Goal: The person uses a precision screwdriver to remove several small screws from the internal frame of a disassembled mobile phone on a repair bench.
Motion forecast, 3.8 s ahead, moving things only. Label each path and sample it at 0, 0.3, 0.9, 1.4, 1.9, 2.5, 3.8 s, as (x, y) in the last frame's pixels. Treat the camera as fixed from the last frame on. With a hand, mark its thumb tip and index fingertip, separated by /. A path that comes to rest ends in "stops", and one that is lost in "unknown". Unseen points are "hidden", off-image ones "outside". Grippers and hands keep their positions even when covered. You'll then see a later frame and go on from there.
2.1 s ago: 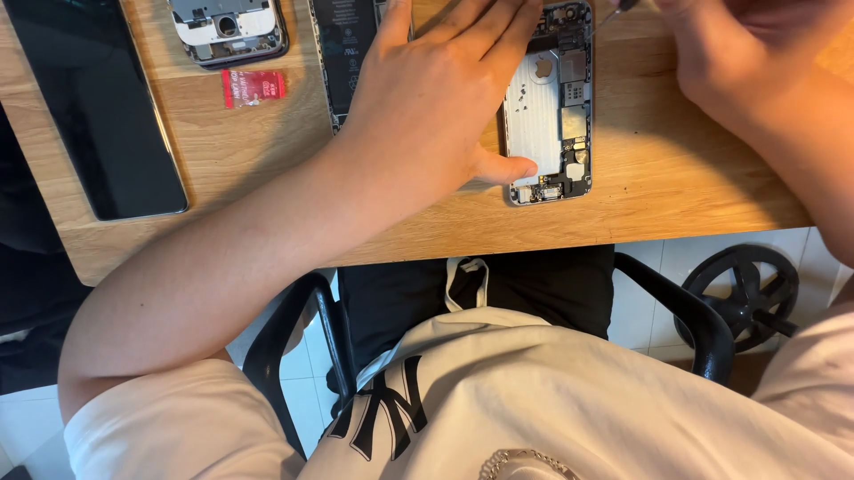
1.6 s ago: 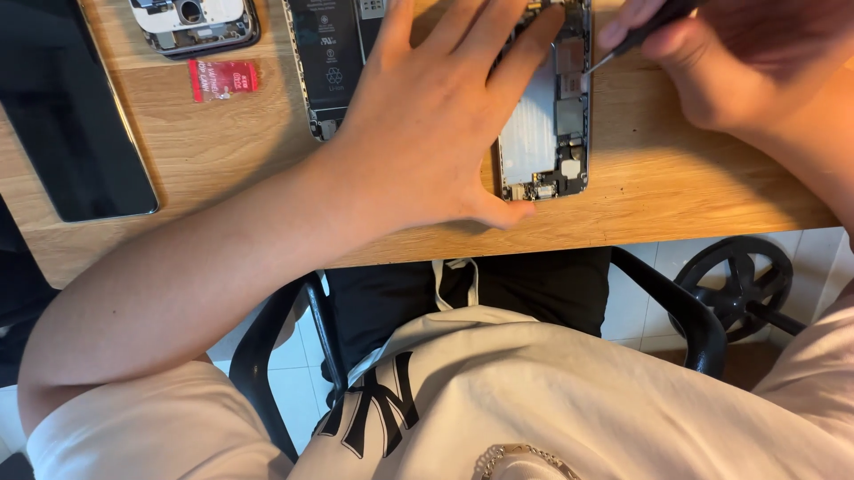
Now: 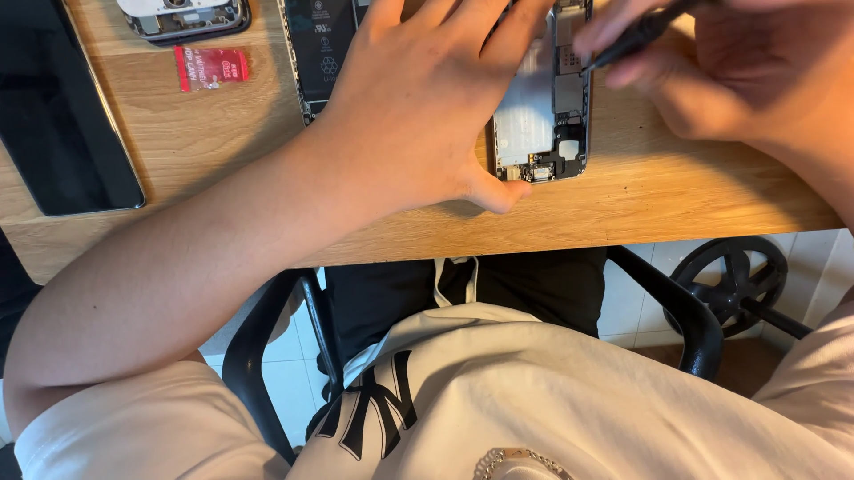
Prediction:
black precision screwdriver: (643, 32) (652, 54) (655, 81) (656, 102) (649, 85) (659, 86) (655, 31)
left hand: (516, 193)/(526, 39) (518, 190)/outside (519, 186)/(520, 23) (522, 192)/(528, 11) (522, 189)/(532, 8) (520, 185)/(531, 9) (517, 68)/(513, 62)
right hand: (608, 50)/(606, 47) (607, 75)/(614, 96) (604, 116)/(726, 50) (615, 147)/(727, 96) (640, 106)/(725, 74) (649, 87)/(716, 74) (640, 29)/(637, 63)

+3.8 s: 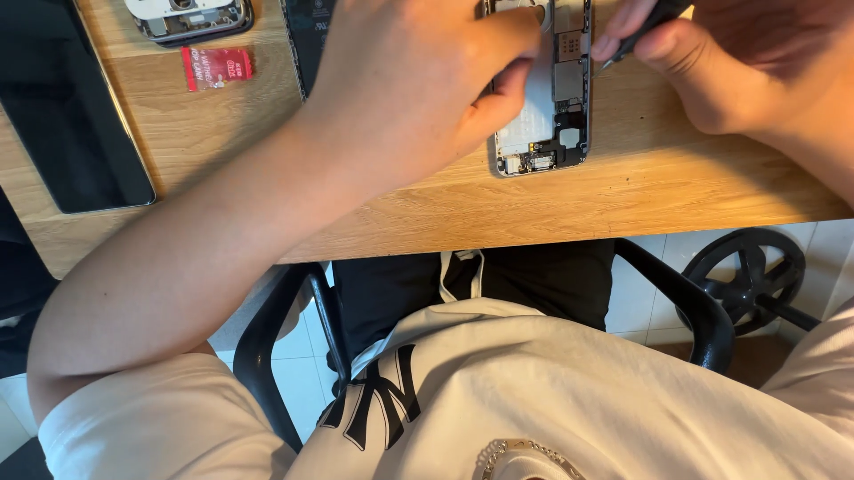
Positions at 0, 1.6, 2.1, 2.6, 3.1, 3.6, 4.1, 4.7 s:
black precision screwdriver: (657, 17) (668, 68) (658, 69) (658, 37) (662, 26) (645, 91) (640, 104) (648, 107)
left hand: (516, 59)/(512, 53) (522, 108)/(564, 74) (520, 110)/(557, 75) (516, 102)/(572, 69) (535, 76)/(520, 88) (506, 73)/(507, 63) (530, 81)/(546, 72) (499, 99)/(531, 75)
right hand: (641, 16)/(639, 51) (650, 83)/(730, 55) (635, 98)/(727, 50) (625, 65)/(636, 53) (638, 42)/(612, 51) (623, 132)/(586, 105) (646, 121)/(581, 115) (653, 137)/(683, 107)

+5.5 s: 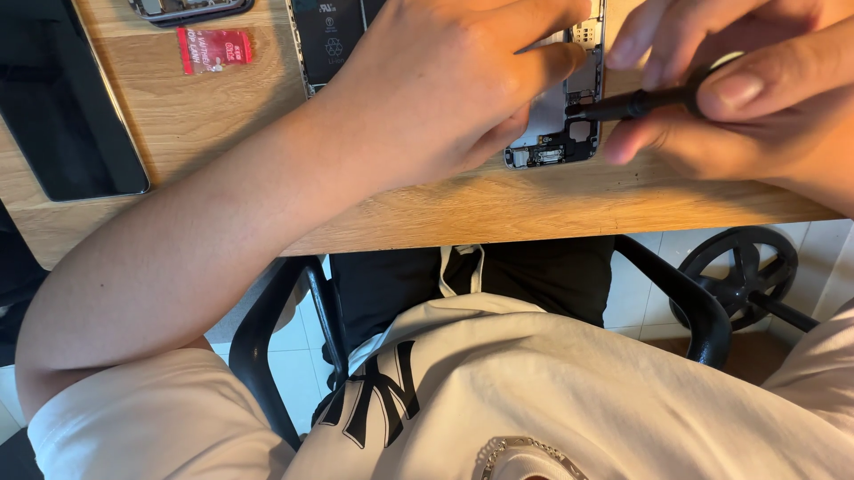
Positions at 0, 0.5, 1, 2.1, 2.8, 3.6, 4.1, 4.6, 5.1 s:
black precision screwdriver: (651, 101) (647, 95) (658, 29) (640, 65) (632, 96) (645, 99) (650, 100) (632, 109) (632, 147)
left hand: (511, 86)/(562, 52) (523, 85)/(545, 64) (539, 104)/(568, 61) (528, 101)/(551, 74) (527, 97)/(551, 78) (562, 89)/(545, 90) (530, 59)/(498, 66) (537, 83)/(539, 82) (514, 77)/(532, 80)
right hand: (626, 137)/(733, 92) (651, 116)/(717, 72) (638, 39)/(623, 56) (616, 111)/outside (613, 122)/(690, 81) unknown

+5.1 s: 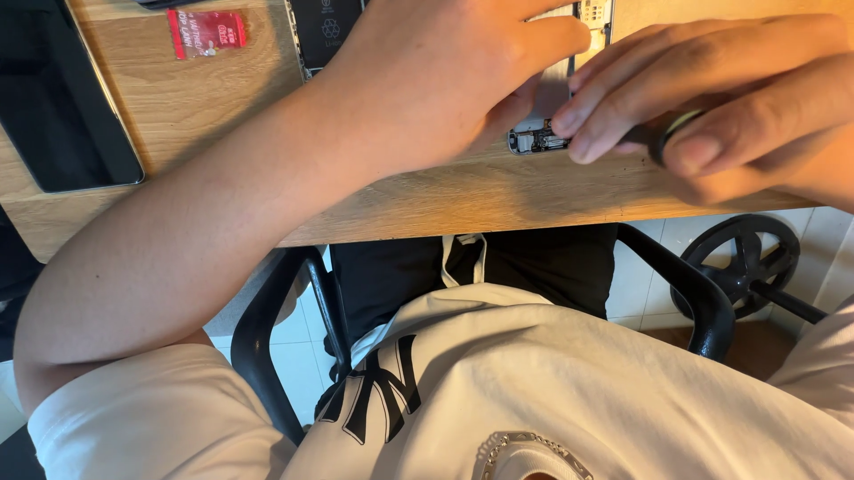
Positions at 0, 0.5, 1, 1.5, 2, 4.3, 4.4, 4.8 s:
black precision screwdriver: (640, 133) (638, 127) (631, 113) (655, 36) (638, 62) (642, 105) (635, 108) (634, 116)
left hand: (517, 62)/(535, 65) (519, 61)/(527, 61) (518, 60)/(509, 88) (533, 70)/(564, 65) (543, 80)/(545, 75) unknown
right hand: (691, 163)/(668, 163) (646, 162)/(717, 135) (690, 120)/(652, 101) (618, 48)/(609, 60) (610, 115)/outside (611, 139)/(710, 77) (606, 141)/(695, 90) (604, 143)/(578, 119)

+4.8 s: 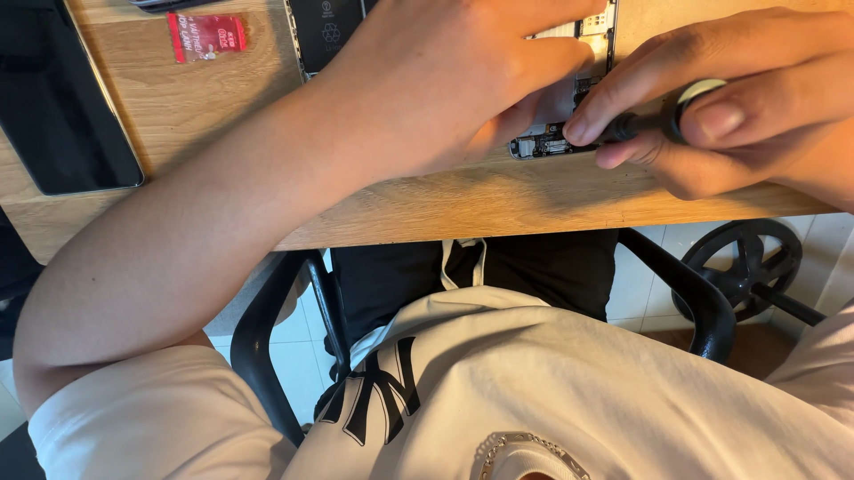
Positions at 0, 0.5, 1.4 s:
black precision screwdriver: (638, 124) (638, 134) (654, 145)
left hand: (531, 74)/(542, 86) (540, 70)/(546, 80) (517, 80)/(528, 69)
right hand: (608, 150)/(582, 126) (637, 157)/(625, 141) (732, 167)/(711, 162)

